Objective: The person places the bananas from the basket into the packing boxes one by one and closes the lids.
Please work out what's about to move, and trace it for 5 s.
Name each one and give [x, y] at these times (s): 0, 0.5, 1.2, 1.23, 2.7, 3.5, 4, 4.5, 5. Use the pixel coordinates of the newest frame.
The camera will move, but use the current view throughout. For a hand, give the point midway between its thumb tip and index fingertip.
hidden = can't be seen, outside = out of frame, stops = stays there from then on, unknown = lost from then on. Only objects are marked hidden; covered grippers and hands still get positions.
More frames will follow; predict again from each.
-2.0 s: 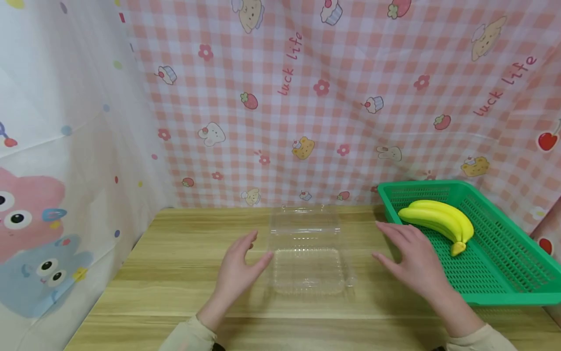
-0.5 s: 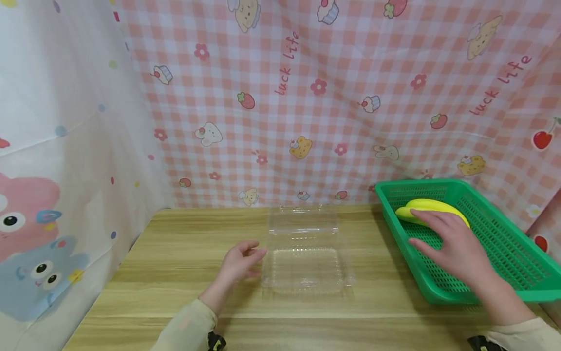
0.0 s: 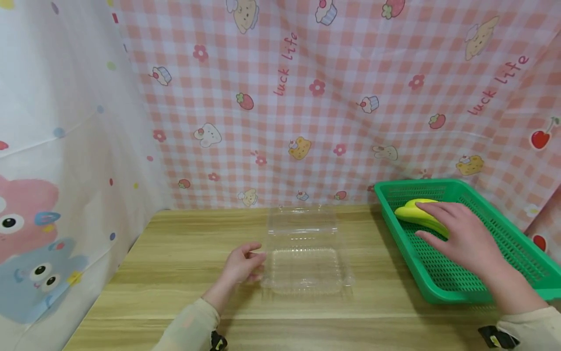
right hand: [409, 219] [416, 211] [419, 193] [419, 193] [413, 190] [409, 199] [407, 203] [407, 209] [409, 211]

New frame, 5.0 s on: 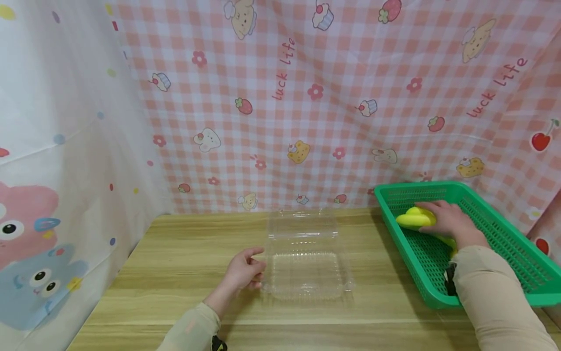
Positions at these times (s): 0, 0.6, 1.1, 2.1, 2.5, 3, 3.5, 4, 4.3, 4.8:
yellow banana bunch: [425, 219] [428, 221] [433, 220] [440, 206] [439, 201] [435, 195] [427, 189] [418, 188] [409, 189] [392, 191]
right hand: [409, 214] [414, 217] [419, 215] [424, 198] [423, 193] [419, 186] [413, 184] [403, 183] [395, 184] [377, 187]

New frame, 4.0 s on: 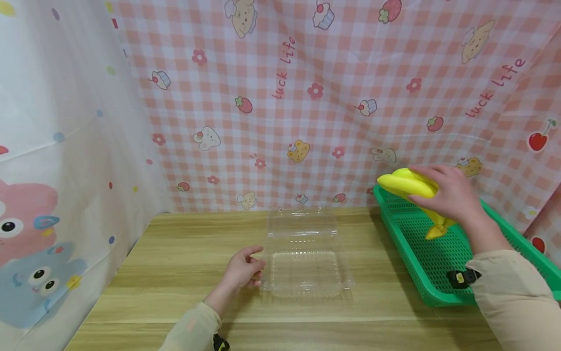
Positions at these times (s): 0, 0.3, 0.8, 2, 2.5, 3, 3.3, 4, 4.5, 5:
yellow banana bunch: [417, 187] [409, 188] [392, 190] [335, 219] [316, 232] [307, 241] [303, 249] [299, 260] stops
right hand: [402, 182] [394, 183] [377, 186] [322, 215] [305, 226] [296, 238] [294, 244] [289, 257] stops

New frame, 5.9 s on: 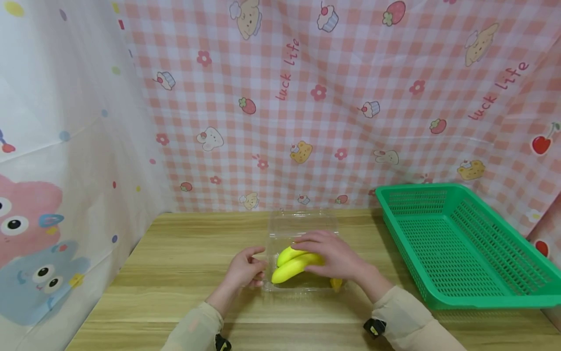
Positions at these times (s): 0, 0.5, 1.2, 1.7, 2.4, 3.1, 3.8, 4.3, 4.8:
left hand: [266, 252] [266, 252] [266, 252] [261, 240] [263, 224] [265, 222] [268, 222] [270, 222] [268, 217]
right hand: [296, 254] [305, 244] [324, 231] [337, 222] [341, 215] [338, 215] stops

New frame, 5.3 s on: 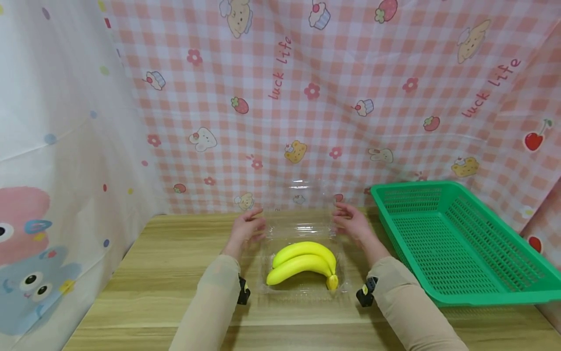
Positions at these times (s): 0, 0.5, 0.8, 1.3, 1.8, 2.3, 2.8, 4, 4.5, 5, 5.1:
clear plastic clamshell box: [302, 242] [301, 239] [301, 239] [301, 240] [301, 243] [301, 247] [302, 251] [302, 260] stops
left hand: [263, 213] [263, 211] [262, 213] [261, 214] [261, 217] [260, 222] [259, 227] [260, 243] [259, 248] stops
right hand: [331, 209] [331, 207] [332, 208] [334, 210] [335, 213] [336, 218] [338, 224] [340, 240] [340, 244] stops

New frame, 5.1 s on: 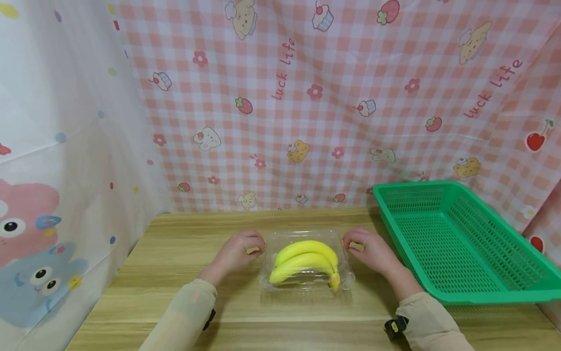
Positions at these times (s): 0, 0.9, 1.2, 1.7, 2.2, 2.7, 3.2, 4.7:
left hand: [263, 249] [262, 254] [262, 255] [260, 257] [256, 258] [258, 264] [262, 268] [265, 272]
right hand: [342, 246] [344, 249] [345, 252] [346, 250] [346, 253] [346, 258] [343, 262] [342, 267]

